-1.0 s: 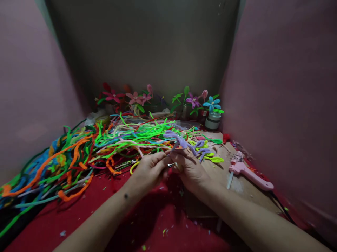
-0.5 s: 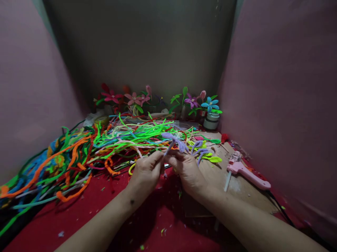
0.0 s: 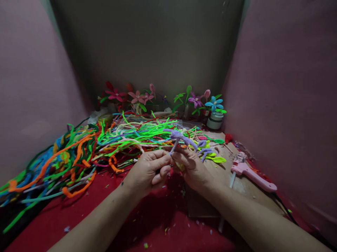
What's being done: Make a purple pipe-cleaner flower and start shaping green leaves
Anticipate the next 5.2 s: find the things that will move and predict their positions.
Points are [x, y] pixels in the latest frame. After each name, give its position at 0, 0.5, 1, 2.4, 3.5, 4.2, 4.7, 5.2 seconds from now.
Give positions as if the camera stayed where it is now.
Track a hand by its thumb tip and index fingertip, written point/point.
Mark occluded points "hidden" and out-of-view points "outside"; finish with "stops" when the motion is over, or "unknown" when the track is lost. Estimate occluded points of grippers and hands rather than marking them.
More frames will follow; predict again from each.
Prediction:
left hand: [172, 155]/[171, 162] [173, 158]/[173, 161] [171, 157]/[173, 164] [169, 157]/[170, 160] [173, 159]/[172, 161] [172, 155]/[170, 161] [173, 157]/[172, 161] [174, 157]/[173, 156]
right hand: [173, 154]/[168, 151] [174, 155]/[174, 151] [172, 155]/[167, 154] [171, 155]/[167, 155] [175, 154]/[175, 152] [173, 155]/[171, 152] [172, 156]/[172, 151] [174, 155]/[177, 153]

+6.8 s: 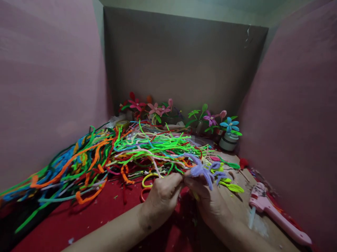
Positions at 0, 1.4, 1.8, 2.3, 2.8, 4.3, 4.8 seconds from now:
purple pipe-cleaner flower: [200, 170] [202, 164] [202, 164] [198, 160] [202, 165] [195, 159] [197, 163]
left hand: [183, 183]/[183, 194] [186, 180]/[188, 176] [185, 178]/[189, 180] [191, 177]/[187, 182] [187, 178]/[188, 185] [187, 177]/[184, 184] [184, 182]/[189, 185]
right hand: [189, 178]/[190, 178] [191, 176]/[192, 175] [191, 176]/[190, 173] [188, 177]/[185, 173] [192, 176]/[188, 174] [186, 179]/[182, 171] [189, 178]/[188, 172]

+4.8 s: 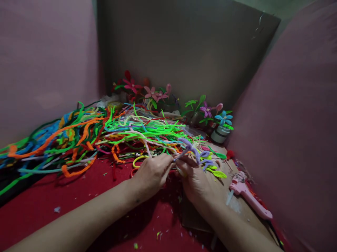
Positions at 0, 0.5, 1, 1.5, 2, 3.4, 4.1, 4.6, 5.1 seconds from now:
purple pipe-cleaner flower: [189, 148] [189, 148] [191, 148] [194, 149] [194, 149] [205, 159] stops
left hand: [174, 164]/[178, 167] [174, 162]/[177, 167] [178, 160]/[177, 168] [177, 163]/[179, 169] [175, 162]/[176, 167] [153, 140]/[152, 143] [171, 187]/[176, 185] [150, 209]/[173, 190] [165, 164]/[166, 168]

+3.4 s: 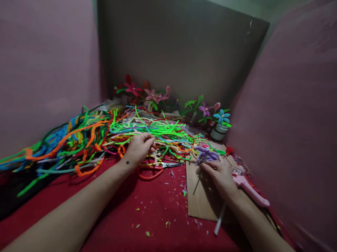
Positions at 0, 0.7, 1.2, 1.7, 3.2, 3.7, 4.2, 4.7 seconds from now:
left hand: [157, 139]/[156, 142] [177, 179]/[180, 178] [159, 199]/[178, 183] [170, 159]/[171, 163] [156, 125]/[154, 127] [154, 126]/[154, 125] [158, 124]/[158, 126] [159, 137]/[157, 139]
right hand: [202, 163]/[199, 167] [141, 222]/[142, 179] [150, 202]/[146, 181] [157, 205]/[150, 191] [153, 193]/[152, 201] [161, 187]/[155, 199] [143, 202]/[152, 208] [144, 206]/[149, 208]

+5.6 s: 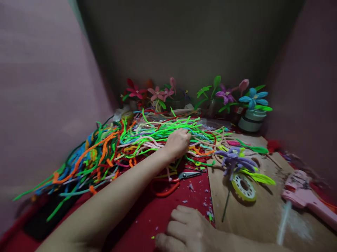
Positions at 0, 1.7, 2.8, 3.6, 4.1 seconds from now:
long green pipe cleaner: [39, 185] hidden hidden [122, 124] [148, 155]
bunch of blue, orange and dark green pipe cleaners: [87, 157] [80, 150] [81, 137] [96, 137] [83, 157]
left hand: [187, 140]/[187, 143] [96, 116]/[94, 117] [82, 136]/[79, 131] [88, 140]/[91, 131] [131, 162]/[136, 135]
right hand: [157, 240]/[160, 240] [158, 245]/[155, 244] [166, 237]/[156, 247] [102, 134]/[101, 140] [164, 140]/[166, 143]

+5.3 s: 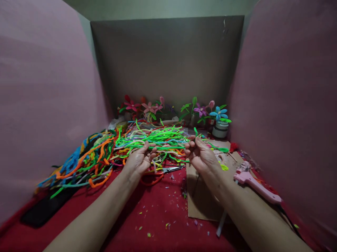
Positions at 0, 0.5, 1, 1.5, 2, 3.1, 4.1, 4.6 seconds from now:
long green pipe cleaner: [168, 149] [166, 150] [164, 149] [167, 144] [168, 147] [156, 182] [174, 189] [171, 189]
left hand: [148, 143]/[152, 144] [144, 142]/[145, 144] [145, 141]/[145, 143] [143, 142]/[139, 144] [138, 145]/[135, 142] [173, 159]/[167, 168] [175, 161]/[176, 168] [194, 142]/[192, 148]
right hand: [195, 134]/[194, 137] [200, 134]/[201, 137] [202, 134]/[202, 136] [205, 133]/[208, 134] [209, 131]/[210, 133] [197, 136]/[198, 137] [189, 142]/[194, 140] [182, 145]/[183, 143]

